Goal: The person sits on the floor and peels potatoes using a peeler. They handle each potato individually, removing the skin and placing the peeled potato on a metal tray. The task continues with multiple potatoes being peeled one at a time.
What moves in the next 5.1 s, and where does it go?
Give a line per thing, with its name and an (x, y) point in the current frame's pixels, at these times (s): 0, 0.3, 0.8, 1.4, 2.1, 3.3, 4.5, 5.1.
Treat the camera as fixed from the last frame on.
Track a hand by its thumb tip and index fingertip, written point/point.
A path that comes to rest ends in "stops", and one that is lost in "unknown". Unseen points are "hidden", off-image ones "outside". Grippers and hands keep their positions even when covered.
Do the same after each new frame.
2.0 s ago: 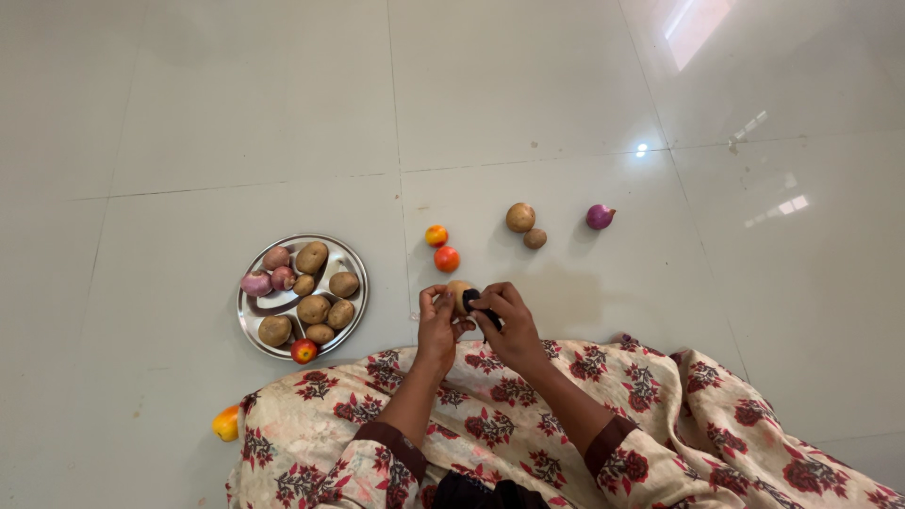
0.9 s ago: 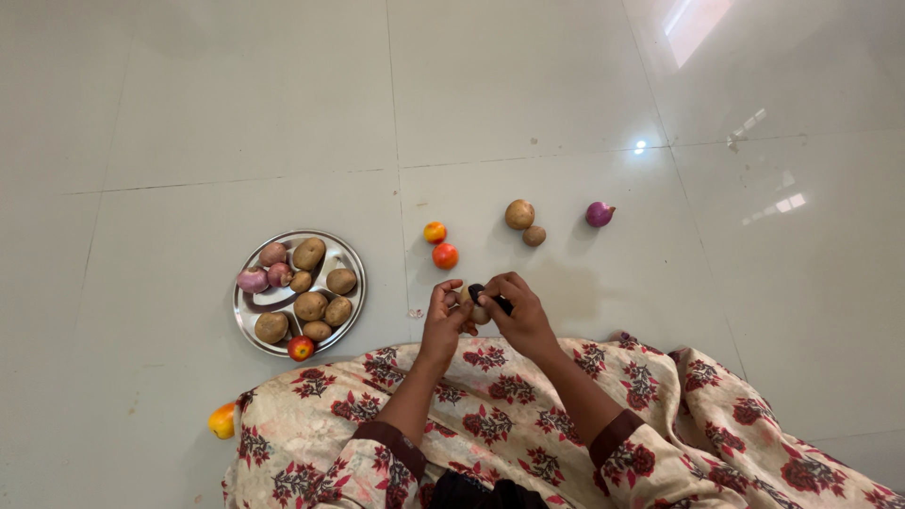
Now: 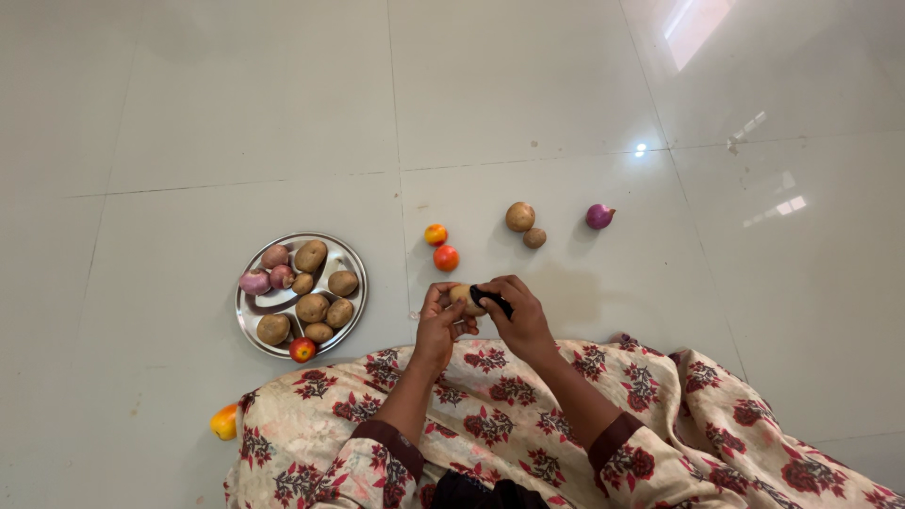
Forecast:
light brown potato: (465, 300) (484, 318) (475, 306) (462, 291) (481, 310) (467, 297) (467, 301) (484, 317)
left hand: (461, 297)/(459, 286) (478, 309)/(482, 292) (467, 300)/(461, 292) (453, 291)/(453, 282) (477, 308)/(479, 293) (463, 295)/(459, 291) (467, 297)/(466, 292) (487, 314)/(483, 302)
right hand: (484, 301)/(482, 287) (484, 300)/(481, 293) (482, 300)/(486, 290) (478, 305)/(486, 297) (489, 296)/(492, 291) (484, 302)/(492, 299) (480, 308)/(486, 304) (487, 296)/(496, 293)

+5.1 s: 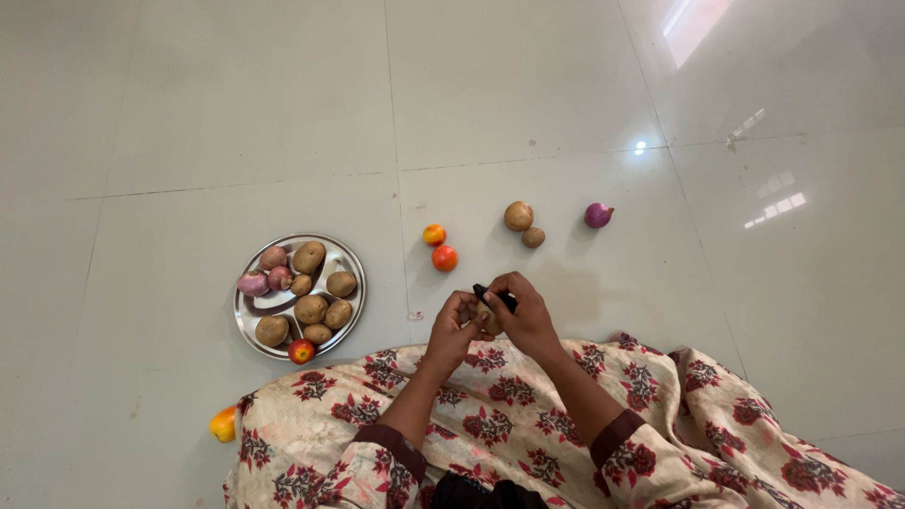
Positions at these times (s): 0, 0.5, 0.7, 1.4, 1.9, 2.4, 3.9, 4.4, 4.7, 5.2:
light brown potato: (484, 317) (464, 295) (467, 299) (469, 301) (470, 301) (480, 313) (467, 298) (469, 294) (479, 299) (473, 303)
left hand: (486, 313)/(483, 301) (458, 293)/(459, 277) (465, 298)/(464, 279) (465, 299)/(466, 283) (468, 297)/(467, 280) (480, 309)/(480, 290) (469, 301)/(464, 284) (461, 294)/(461, 276) (471, 297)/(473, 278) (472, 300)/(474, 285)

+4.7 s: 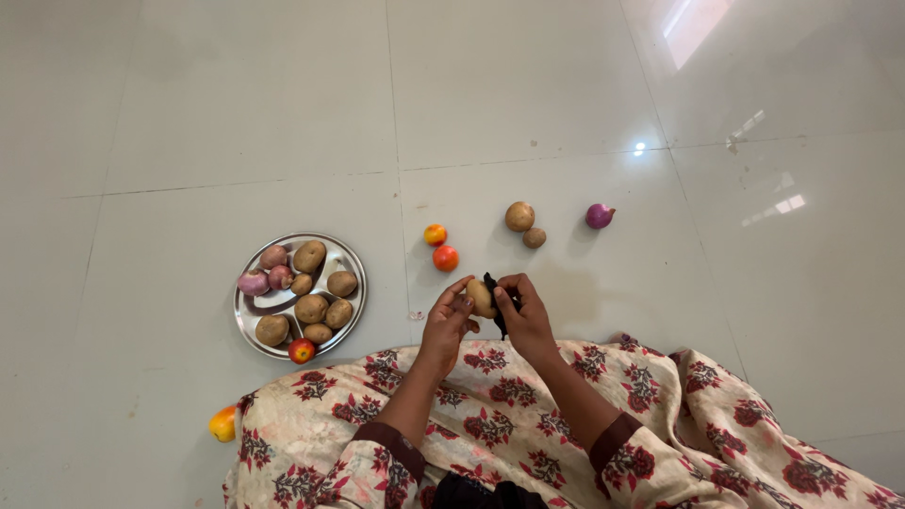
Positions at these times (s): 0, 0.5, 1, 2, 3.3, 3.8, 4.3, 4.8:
left hand: (471, 297)/(473, 278) (472, 300)/(474, 285) (468, 300)/(469, 276) (471, 305)/(474, 283) (492, 324)/(490, 294) (486, 319)/(485, 300) (488, 318)/(485, 291) (483, 313)/(482, 291)
right hand: (499, 290)/(499, 290) (481, 303)/(488, 294) (480, 307)/(484, 299) (482, 301)/(487, 295) (499, 285)/(496, 293) (481, 304)/(484, 297) (492, 288)/(498, 291) (484, 295)/(491, 288)

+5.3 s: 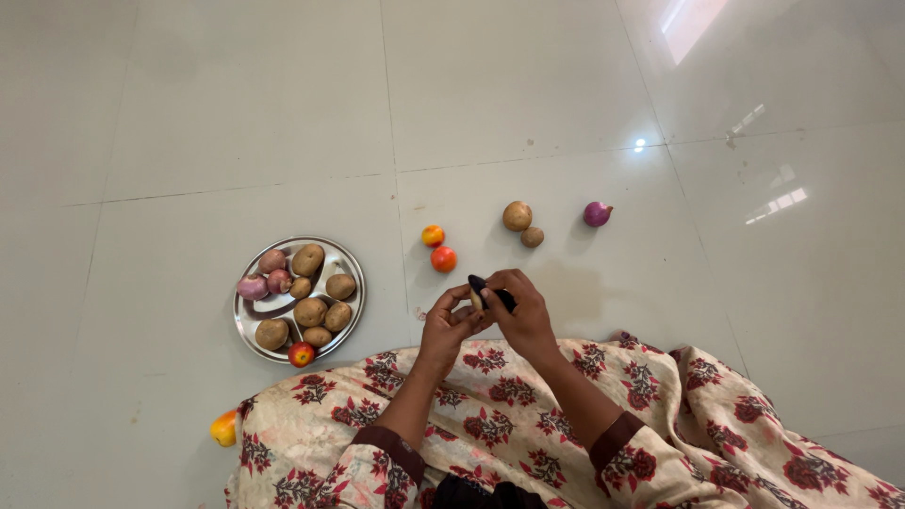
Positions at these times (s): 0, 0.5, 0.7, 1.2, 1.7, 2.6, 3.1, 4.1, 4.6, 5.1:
light brown potato: (478, 301) (475, 300) (474, 304) (476, 300) (468, 299) (481, 311) (458, 292) (479, 307) (460, 293) (463, 295)
left hand: (479, 313)/(476, 288) (477, 309)/(472, 287) (473, 307)/(469, 289) (477, 308)/(470, 287) (472, 304)/(468, 289) (487, 317)/(478, 303) (460, 298)/(452, 287) (469, 310)/(479, 290) (458, 296)/(457, 282) (460, 296)/(463, 281)

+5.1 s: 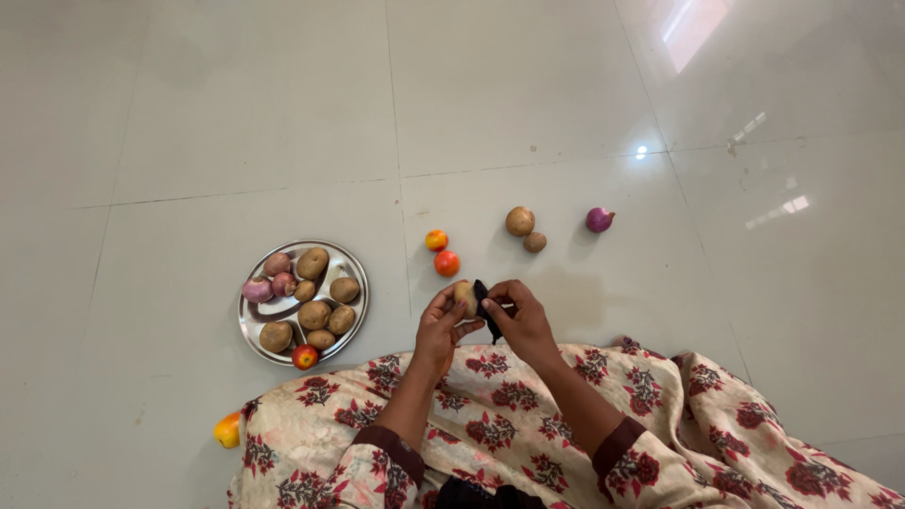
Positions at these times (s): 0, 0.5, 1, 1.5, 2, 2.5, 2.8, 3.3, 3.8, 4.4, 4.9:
light brown potato: (465, 298) (482, 315) (462, 302) (480, 315) (471, 307) (458, 298) (461, 302) (475, 310) (477, 316) (473, 304) (479, 309)
left hand: (462, 299)/(466, 284) (477, 311)/(480, 295) (463, 302)/(456, 293) (475, 309)/(477, 292) (475, 307)/(469, 296) (455, 297)/(446, 293) (458, 298)/(451, 296) (466, 303)/(470, 291) (468, 302)/(473, 292) (475, 307)/(474, 286) (491, 324)/(478, 287)

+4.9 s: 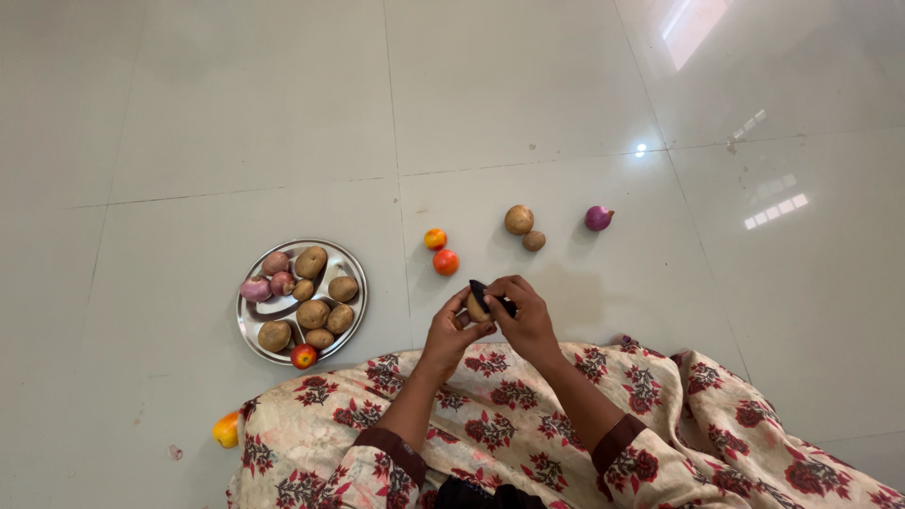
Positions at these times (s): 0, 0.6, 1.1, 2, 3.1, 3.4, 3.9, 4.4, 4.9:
left hand: (490, 323)/(477, 286) (485, 320)/(471, 280) (495, 328)/(477, 285) (493, 333)/(483, 295) (485, 318)/(466, 279) (496, 330)/(483, 289) (479, 316)/(465, 276) (469, 299)/(477, 288) (471, 305)/(478, 296)
right hand: (488, 299)/(490, 295) (476, 312)/(475, 304) (486, 302)/(487, 295) (479, 308)/(478, 299) (475, 313)/(475, 302) (484, 302)/(486, 294) (476, 309)/(476, 300) (482, 302)/(482, 296) (485, 298)/(483, 292)

